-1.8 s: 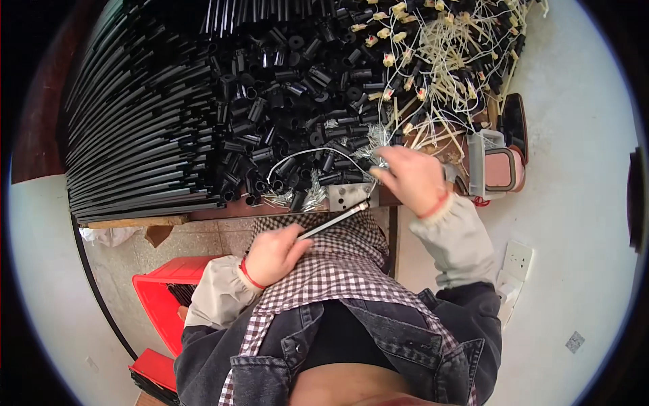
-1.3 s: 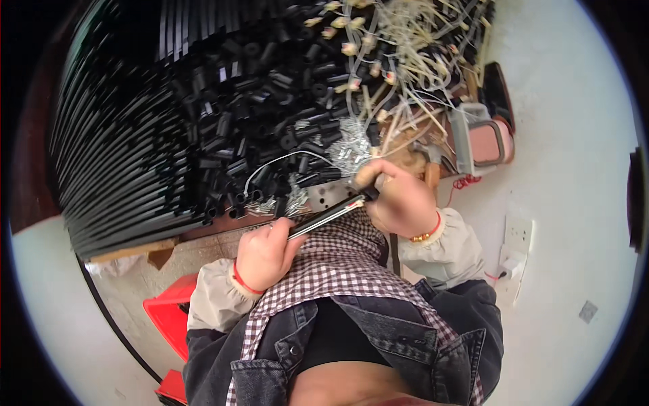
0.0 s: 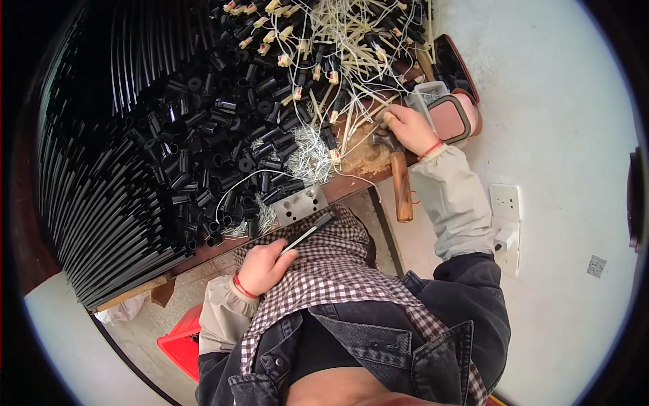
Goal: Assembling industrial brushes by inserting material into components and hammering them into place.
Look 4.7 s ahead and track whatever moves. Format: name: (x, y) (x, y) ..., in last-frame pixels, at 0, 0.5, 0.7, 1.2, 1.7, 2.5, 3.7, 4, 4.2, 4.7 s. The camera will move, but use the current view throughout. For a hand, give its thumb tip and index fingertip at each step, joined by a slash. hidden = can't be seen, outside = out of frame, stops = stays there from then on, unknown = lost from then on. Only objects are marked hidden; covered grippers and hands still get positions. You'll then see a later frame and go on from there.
claw hammer with wooden handle: (400, 175) (400, 175) (400, 175) (400, 175) (400, 175) (400, 175) (398, 162) (366, 202) (346, 210) (364, 193)
long black tube: (298, 239) (283, 239) (286, 239) (284, 239) (283, 239) (276, 227) (281, 225) (275, 223) (273, 221) (327, 261)
cream plastic insert with black sleeve and cord: (329, 138) (329, 138) (328, 131) (290, 124) stops
black plastic end cap: (327, 218) (315, 214) (316, 216) (316, 216) (318, 219) (305, 201) (311, 199) (306, 199) (305, 198) (357, 243)
left hand: (294, 255)/(284, 258) (268, 254)/(267, 256) (268, 254)/(268, 256) (273, 255)/(272, 251) (274, 254)/(269, 247) (264, 242)/(254, 246) (269, 241)/(257, 246) (264, 237)/(252, 241) (263, 237)/(251, 241) (306, 275)/(310, 234)
right hand: (386, 116)/(383, 119) (365, 160)/(363, 143) (332, 141)/(329, 120) (355, 153)/(349, 129) (322, 169)/(313, 156) (323, 191)/(310, 182) (402, 179)/(414, 149) (380, 222)/(379, 192) (379, 236)/(372, 213) (325, 285)/(299, 269)

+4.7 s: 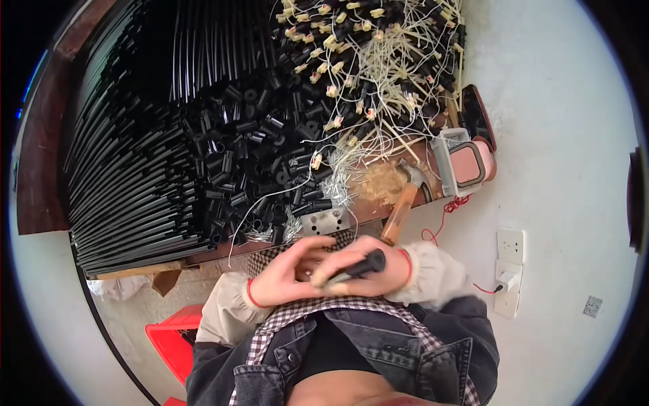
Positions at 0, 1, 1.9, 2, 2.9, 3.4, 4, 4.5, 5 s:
long black tube: hidden hidden hidden hidden hidden (155, 212) (263, 270) (309, 266) (278, 271)
cream plastic insert with black sleeve and cord: hidden (398, 134) (268, 236) (271, 236) (280, 305) (352, 205) (329, 228) (332, 255) (315, 242)
left hand: (320, 285)/(330, 249) (281, 40)/(272, 29) (265, 238)/(258, 201) (270, 242)/(269, 217) (263, 284)/(260, 264) (157, 217)/(151, 198) (252, 278)/(252, 250) (306, 275)/(308, 250) (276, 288)/(274, 276)
right hand: (339, 293)/(316, 276) (396, 187)/(394, 157) (282, 251)/(279, 245) (281, 253)/(279, 247) (307, 301)/(286, 294) (436, 211)/(428, 182) (374, 198)/(364, 181) (331, 270)/(319, 252) (303, 236)/(304, 231)

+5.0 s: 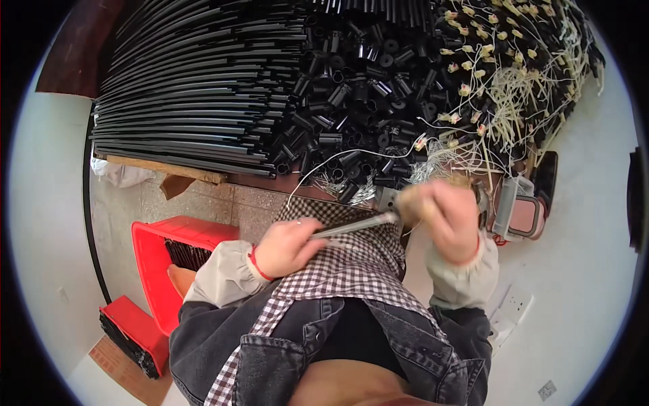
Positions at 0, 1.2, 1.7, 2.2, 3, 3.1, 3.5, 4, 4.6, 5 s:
long black tube: (333, 231) (353, 214) (355, 213) (363, 207) stops
left hand: (322, 247)/(327, 235) (340, 227)/(326, 226) (339, 223)/(333, 219) (346, 217)/(336, 213) (345, 217)/(336, 214) (345, 217)/(336, 214) stops
right hand: (402, 213)/(401, 207) (404, 199)/(409, 174) (446, 184)/(449, 177) (436, 180)/(436, 176) (441, 189)/(443, 182) (443, 189)/(446, 183) (437, 206)/(435, 196) (422, 209)/(418, 196) (414, 205)/(413, 186) (454, 240)/(472, 225)

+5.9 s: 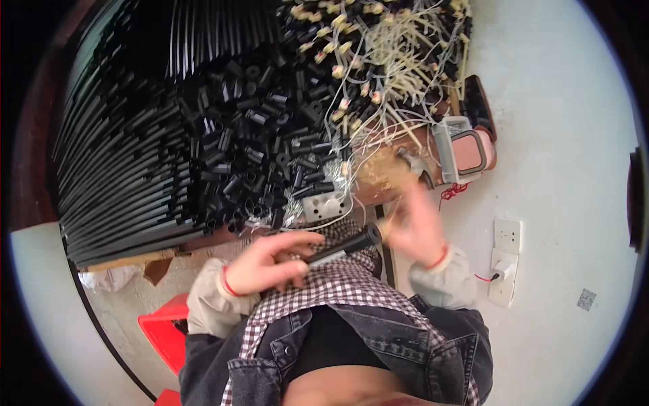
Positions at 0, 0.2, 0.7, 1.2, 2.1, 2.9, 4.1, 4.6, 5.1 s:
long black tube: (319, 258) (350, 190) (184, 91) hidden hidden hidden hidden hidden hidden
long black tube: hidden hidden hidden hidden hidden hidden (141, 193) (294, 244) (287, 269)
cream plastic insert with black sleeve and cord: hidden hidden hidden (468, 102) (243, 253) (299, 239) (365, 187) (347, 213) (317, 251)
black plastic end cap: (365, 238) (455, 95) outside hidden hidden hidden hidden hidden hidden
left hand: (303, 268)/(316, 245) (281, 273)/(282, 252) (185, 159)/(199, 153) (267, 50)/(256, 44) (266, 253)/(237, 199) (284, 255)/(286, 237) (146, 197)/(139, 180) (277, 256)/(284, 224) (308, 269)/(317, 245)
right hand: (378, 234)/(383, 197) (427, 151)/(416, 128) (459, 60)/(466, 60) (440, 132)/(433, 121) (282, 261)/(271, 243) (308, 244)/(309, 232) (448, 192)/(437, 168) (381, 208)/(370, 190) (325, 246)/(314, 236)

